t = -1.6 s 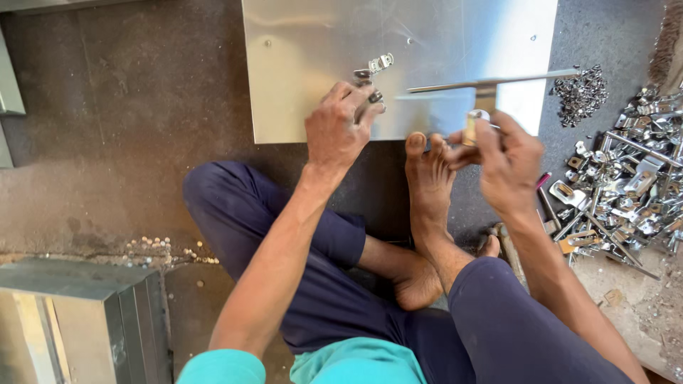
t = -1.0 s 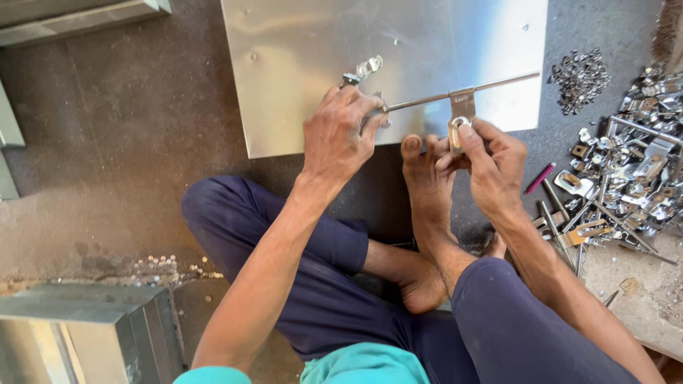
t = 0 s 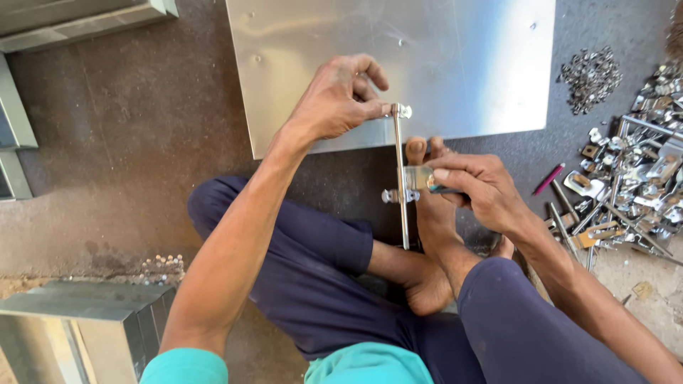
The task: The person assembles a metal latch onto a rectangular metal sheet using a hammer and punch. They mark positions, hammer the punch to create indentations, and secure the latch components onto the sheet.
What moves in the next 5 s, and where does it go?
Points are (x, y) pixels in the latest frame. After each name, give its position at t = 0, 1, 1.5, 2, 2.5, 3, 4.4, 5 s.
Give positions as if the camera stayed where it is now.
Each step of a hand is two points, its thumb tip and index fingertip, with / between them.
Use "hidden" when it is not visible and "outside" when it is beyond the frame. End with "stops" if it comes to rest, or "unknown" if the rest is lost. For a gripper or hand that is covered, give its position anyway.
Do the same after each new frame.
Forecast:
latch bolt rod with hasp: (411, 177) (405, 86) (392, 99) stops
small metal guide bracket: (400, 196) (382, 91) (386, 122) (391, 115) stops
small metal guide bracket: (397, 111) (415, 67) (383, 83) (384, 80) (391, 78) (387, 67) (386, 47) (382, 46)
pink marker pen: (549, 179) (549, 179) (549, 179) (549, 179) (549, 179) (549, 179) (412, 112) (401, 116)
left hand: (386, 108)/(378, 89) (388, 138)/(390, 124) (370, 127)/(367, 111) (376, 124)/(371, 112) (389, 82)/(371, 78) (389, 67)/(367, 53) (390, 112)/(379, 34) (391, 109)/(380, 33)
right hand: (441, 172)/(424, 170) (423, 114)/(408, 102) (416, 94)/(408, 80) (415, 113)/(402, 81) (419, 112)/(407, 86) (419, 117)/(408, 89) (412, 119)/(410, 106) (404, 122)/(403, 110)

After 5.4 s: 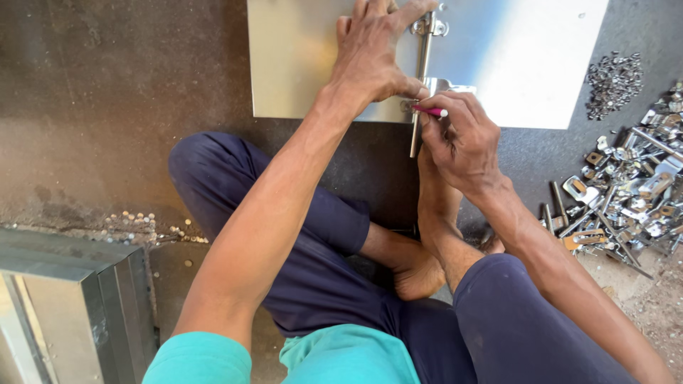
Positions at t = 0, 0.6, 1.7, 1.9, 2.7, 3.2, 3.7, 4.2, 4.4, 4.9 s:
latch bolt rod with hasp: (428, 85) (429, 84) (420, 79) (426, 88) (413, 90) (417, 101) (417, 101) (417, 101) (401, 90) (344, 146)
small metal guide bracket: (430, 27) (433, 23) (419, 26) (428, 28) (426, 31) (426, 31) (426, 31) (426, 31) (412, 36) (416, 102)
small metal latch keeper: hidden hidden hidden hidden (468, 99) (475, 98) (474, 98) (555, 200) stops
pink marker pen: (431, 111) (481, 27) (431, 20) (496, 20) (423, 124) (493, 117) (493, 112) (513, 105) (496, 165) (506, 180)
left hand: (421, 98)/(434, 4) (419, 99)/(434, 4) (418, 97)/(432, 11) (421, 100)/(430, 8) (384, 61)/(388, 30) (457, 112)/(462, 82) (453, 111)/(458, 91) (449, 110)/(460, 79) (417, 80)/(406, 18) (362, 176)/(381, 150)
right hand: (426, 113)/(428, 102) (472, 38)/(471, 34) (425, 30)/(425, 14) (481, 25)/(477, 25) (418, 147)/(414, 134) (479, 119)/(482, 108) (477, 113)/(479, 103) (496, 113)/(498, 100) (493, 175)/(500, 161) (492, 132)/(502, 122)

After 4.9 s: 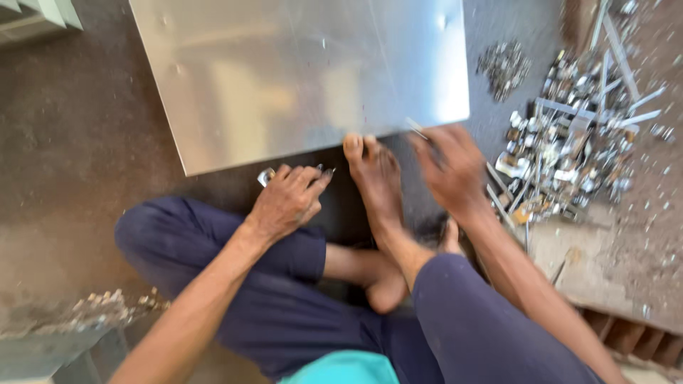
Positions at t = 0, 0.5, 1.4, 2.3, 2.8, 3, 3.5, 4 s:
rectangular metal sheet panel: (309, 64) (358, 88) (352, 94) (369, 122) stops
latch bolt rod with hasp: (280, 176) (339, 239) stops
small metal guide bracket: (341, 125) (359, 193) stops
wooden-handled hammer: (474, 248) (474, 248) (474, 248) (484, 277) (472, 255) (478, 260) (462, 183) (519, 202)
round-headed steel punch: hidden hidden hidden hidden (301, 142) (351, 131) (356, 125) (350, 121)
left hand: (315, 199)/(327, 171) (280, 125)/(287, 127) (287, 160)/(288, 150) (352, 251)/(352, 234) (327, 156)/(326, 146) (355, 136)/(354, 124) (358, 139)/(354, 127) (358, 133)/(356, 122)
right hand: (416, 136)/(422, 126) (501, 104)/(495, 110) (478, 126)/(476, 136) (423, 180)/(430, 164) (360, 181)/(355, 162) (371, 176)/(362, 156) (485, 245)/(481, 226) (518, 250)/(506, 233)

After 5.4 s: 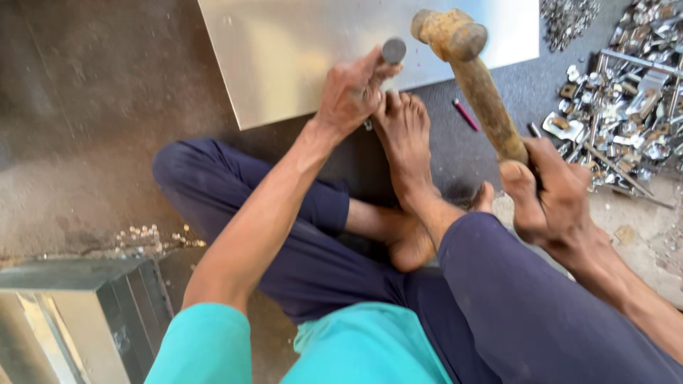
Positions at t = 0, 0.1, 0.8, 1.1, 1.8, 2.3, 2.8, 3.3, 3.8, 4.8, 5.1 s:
wooden-handled hammer: (488, 107) (518, 109) (488, 116) (459, 117) (486, 97) (507, 69) (516, 102) (582, 97) (548, 53) (399, 63) outside
round-headed steel punch: (392, 55) (392, 56) (357, 57) (377, 74) (421, 22) (424, 32) (416, 42) (424, 45) (333, 17) outside outside
left hand: (389, 67)/(390, 48) (391, 68)/(392, 45) (364, 64)/(366, 49) (371, 79)/(367, 75) (417, 40)/(420, 16) (418, 47)/(419, 31) (410, 51)/(414, 27) (417, 59)/(412, 49) (344, 44)/(347, 1) outside (362, 18)/outside
right hand: (514, 165)/(513, 159) (513, 160)/(513, 159) (503, 166)/(507, 169) (487, 158)/(492, 155) (498, 150)/(504, 159) (517, 138)/(521, 159) (517, 157)/(518, 173) (524, 150)/(521, 169) (523, 109)/(513, 132) (428, 118)/(439, 102) (476, 96)/(481, 78)

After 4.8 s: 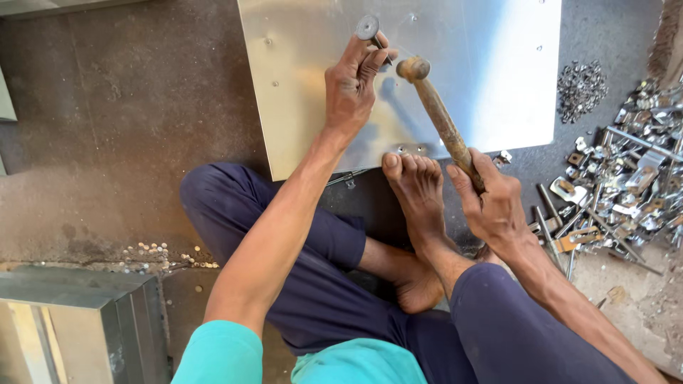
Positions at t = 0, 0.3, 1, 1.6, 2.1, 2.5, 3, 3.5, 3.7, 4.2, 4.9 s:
small metal guide bracket: hidden hidden hidden hidden hidden hidden hidden hidden (334, 194) (350, 188) (398, 115)
wooden-handled hammer: (443, 123) (517, 88) (534, 123) (560, 135) (527, 253) (513, 229) stops
round-headed steel punch: (371, 35) (400, 50) (393, 45) (418, 58) (390, 198) (388, 210) (386, 226) stops
left hand: (381, 48)/(383, 40) (396, 68)/(400, 50) (404, 61)/(408, 55) (418, 75)/(424, 59) (378, 212)/(371, 199) (359, 194)/(345, 166) (374, 164)/(345, 136) (359, 210)/(360, 202) (333, 200)/(334, 185) (354, 196)/(354, 179) (398, 135)/(398, 121)
right hand: (450, 165)/(460, 150) (503, 156)/(507, 138) (504, 171)/(510, 171) (516, 172)/(524, 159) (533, 294)/(541, 279) (568, 118)/(588, 99) (423, 61)/(428, 38) (475, 88)/(477, 75) (547, 104)/(549, 93) (585, 60)/(589, 60) (589, 54)/(594, 57)

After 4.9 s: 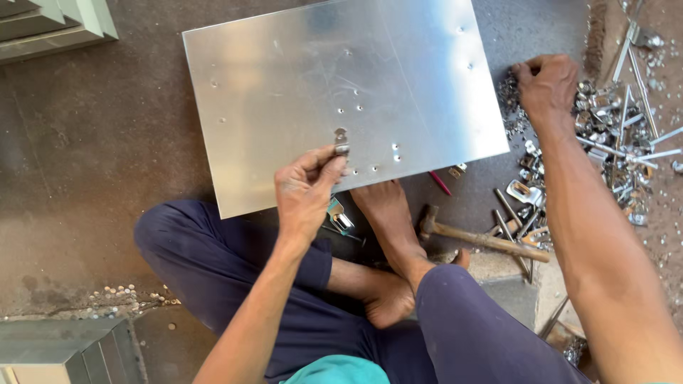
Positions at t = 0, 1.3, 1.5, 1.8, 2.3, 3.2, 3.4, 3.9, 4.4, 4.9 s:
rectangular metal sheet panel: (344, 101) (344, 101) (344, 101) (344, 101) (344, 101) (377, 50) (342, 46) (299, 0) (309, 53) (324, 63)
small metal guide bracket: (341, 143) (376, 165) (376, 178) (371, 155) (365, 161) hidden hidden hidden hidden hidden
left hand: (343, 162)/(343, 148) (363, 184)/(367, 170) (364, 192)/(369, 178) (363, 147)/(364, 141) (352, 173)/(354, 173) (376, 149)/(394, 142) (348, 134)/(361, 152) (286, 62)/(305, 69) (307, 135)/(310, 138) (323, 151)/(325, 150)
right hand: (520, 71)/(525, 74) (390, 169)/(389, 154) (388, 176)/(386, 166) (383, 147)/(383, 138) (375, 182)/(368, 153) (381, 104)/(384, 105) (366, 129)/(367, 132) (336, 176)/(362, 122) (411, 114)/(422, 106) (430, 116)/(435, 123)

